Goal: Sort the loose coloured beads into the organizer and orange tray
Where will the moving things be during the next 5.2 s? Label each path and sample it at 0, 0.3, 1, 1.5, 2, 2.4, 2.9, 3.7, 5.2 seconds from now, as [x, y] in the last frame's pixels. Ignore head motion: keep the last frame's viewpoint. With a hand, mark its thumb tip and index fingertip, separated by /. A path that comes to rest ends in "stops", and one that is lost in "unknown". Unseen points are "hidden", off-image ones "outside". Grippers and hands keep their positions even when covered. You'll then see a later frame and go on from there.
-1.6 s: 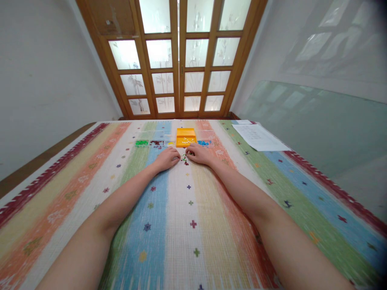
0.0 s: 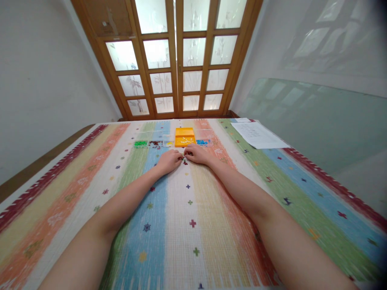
dark red bead: [181, 160] [181, 159] [153, 142] hidden hidden hidden hidden hidden hidden
left hand: [181, 160]/[183, 160] [180, 159]/[181, 160] [154, 143]/[154, 140] [172, 152]/[175, 152] [178, 157]/[182, 157] [178, 157]/[180, 158] [175, 157]/[177, 158] [173, 153]/[173, 156] [181, 160]/[186, 156]
right hand: [186, 156]/[185, 156] [186, 156]/[185, 156] [187, 155]/[185, 156] [185, 156]/[183, 156] [185, 155]/[183, 156] [185, 153]/[184, 155] [185, 154]/[184, 155] [180, 158]/[177, 160] [191, 144]/[187, 140]

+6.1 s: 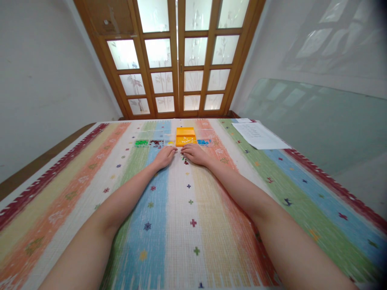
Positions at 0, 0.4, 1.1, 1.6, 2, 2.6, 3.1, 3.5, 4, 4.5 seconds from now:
left hand: [175, 151]/[178, 151] [176, 152]/[179, 153] [183, 160]/[187, 156] [178, 153]/[181, 151] [144, 139]/[147, 141] [159, 143]/[161, 143] [179, 156]/[182, 155] [184, 161]/[188, 160] [183, 158]/[188, 158] [181, 155]/[185, 156]
right hand: [183, 154]/[180, 155] [183, 153]/[179, 153] [188, 148]/[186, 144] [189, 147]/[186, 143] [189, 147]/[186, 143] [190, 151]/[188, 152] [185, 155]/[185, 156] [189, 150]/[188, 151] stops

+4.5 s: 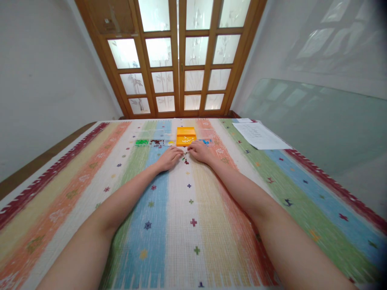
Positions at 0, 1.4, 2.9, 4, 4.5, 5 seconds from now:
left hand: [182, 155]/[186, 156] [153, 145]/[156, 142] [155, 146]/[158, 146] [151, 141]/[152, 139] [170, 150]/[173, 148] [174, 154]/[177, 154]
right hand: [191, 150]/[188, 152] [190, 151]/[188, 153] [189, 152]/[187, 154] [189, 151]/[186, 153] [182, 155]/[179, 157] [191, 144]/[187, 141]

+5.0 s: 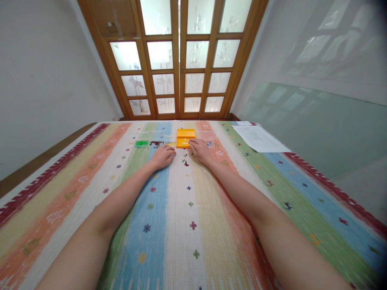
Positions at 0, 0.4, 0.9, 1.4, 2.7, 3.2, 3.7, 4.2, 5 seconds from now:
left hand: [174, 156]/[177, 155] [177, 157]/[179, 158] [175, 157]/[178, 157] [181, 159]/[185, 156] [160, 144]/[162, 142] [187, 167]/[192, 162] [187, 162]/[188, 162] [178, 157]/[179, 156] [176, 157]/[179, 156]
right hand: [190, 145]/[187, 143] [187, 151]/[184, 152] [181, 159]/[180, 161] [192, 142]/[189, 144] [193, 145]/[190, 142] [196, 144]/[193, 147] [195, 154]/[193, 154] [189, 153]/[185, 154] [185, 157]/[182, 157]

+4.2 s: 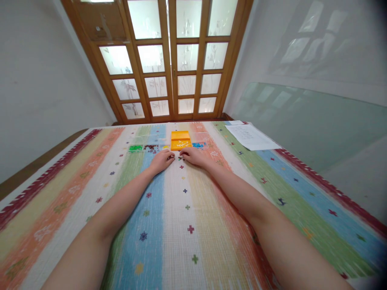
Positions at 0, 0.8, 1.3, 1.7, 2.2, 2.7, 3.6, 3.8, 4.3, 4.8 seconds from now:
left hand: [173, 159]/[175, 158] [171, 160]/[174, 158] [170, 160]/[172, 160] [168, 158]/[171, 158] [173, 160]/[177, 159] [163, 151]/[166, 149] [169, 160]/[171, 161] [169, 159]/[171, 160] [169, 160]/[172, 161] [166, 156]/[170, 155]
right hand: [184, 155]/[180, 157] [180, 159]/[177, 160] [178, 160]/[175, 160] [178, 160]/[173, 159] [181, 152]/[178, 153] stops

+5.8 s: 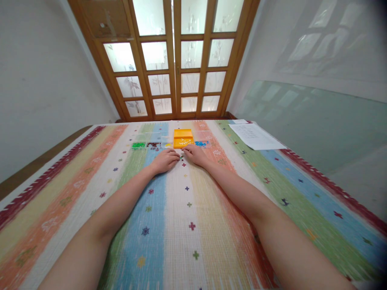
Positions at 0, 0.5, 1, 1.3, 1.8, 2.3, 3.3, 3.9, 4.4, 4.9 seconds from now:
left hand: [178, 161]/[183, 162] [177, 160]/[182, 159] [175, 160]/[182, 159] [176, 160]/[182, 159] [158, 149]/[164, 144] [164, 153]/[169, 148] [170, 156]/[175, 154] [169, 155]/[172, 155] [170, 155]/[172, 156] [173, 159]/[177, 158]
right hand: [184, 150]/[181, 153] [184, 150]/[182, 152] [184, 150]/[181, 152] [184, 150]/[182, 152] [184, 150]/[182, 152] [184, 151]/[182, 152] [182, 154]/[179, 154] [178, 159]/[174, 158] [178, 158]/[173, 157] [187, 147]/[184, 142]

